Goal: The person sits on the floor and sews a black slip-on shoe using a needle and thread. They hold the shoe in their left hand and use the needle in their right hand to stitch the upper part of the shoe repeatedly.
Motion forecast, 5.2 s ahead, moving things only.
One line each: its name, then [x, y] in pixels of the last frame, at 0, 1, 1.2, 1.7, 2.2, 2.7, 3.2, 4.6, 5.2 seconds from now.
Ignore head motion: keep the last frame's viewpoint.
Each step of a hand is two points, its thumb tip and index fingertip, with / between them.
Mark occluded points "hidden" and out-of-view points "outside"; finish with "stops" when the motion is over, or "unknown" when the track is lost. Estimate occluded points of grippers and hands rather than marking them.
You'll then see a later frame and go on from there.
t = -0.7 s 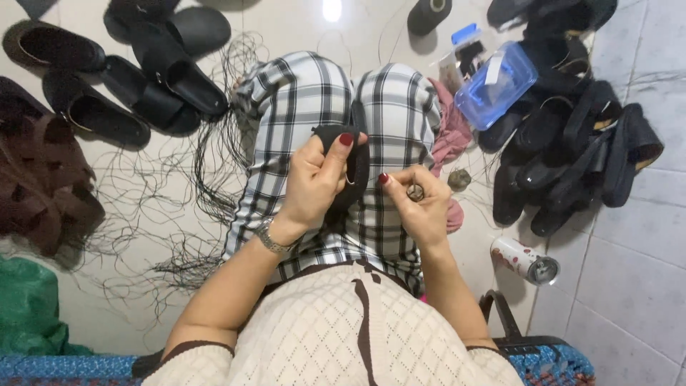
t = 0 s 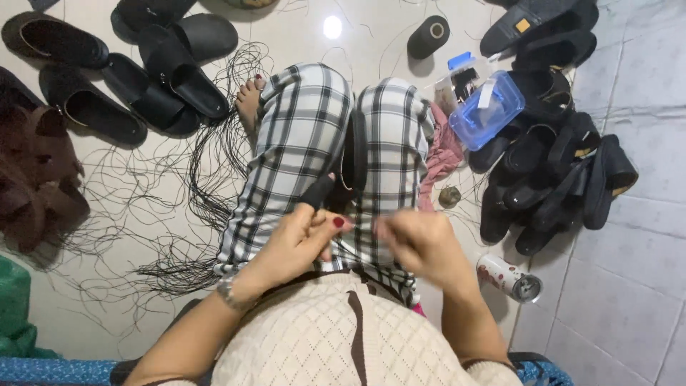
black slip-on shoe: [349, 161] [354, 169] [356, 170] [356, 173] [354, 169] [355, 167] [355, 163] [357, 158] [361, 158]
stitching awl needle with handle: hidden [407, 199] [409, 202] [400, 206] [394, 200] [387, 193] [381, 202] [409, 216] [426, 210]
left hand: [340, 215]/[337, 211] [350, 172]/[334, 155] [359, 163]/[348, 141] [365, 162]/[358, 132] [366, 162]/[357, 128] [365, 158]/[355, 133] [315, 217]/[296, 217] [350, 196]/[333, 199] [359, 195]/[333, 201]
right hand: [380, 235]/[378, 232] [401, 208]/[377, 179] [408, 213]/[381, 178] [391, 214]/[383, 177] [386, 209]/[381, 188] [377, 200]/[377, 182] [377, 211]/[381, 191] [375, 213]/[377, 206] [406, 210]/[409, 205]

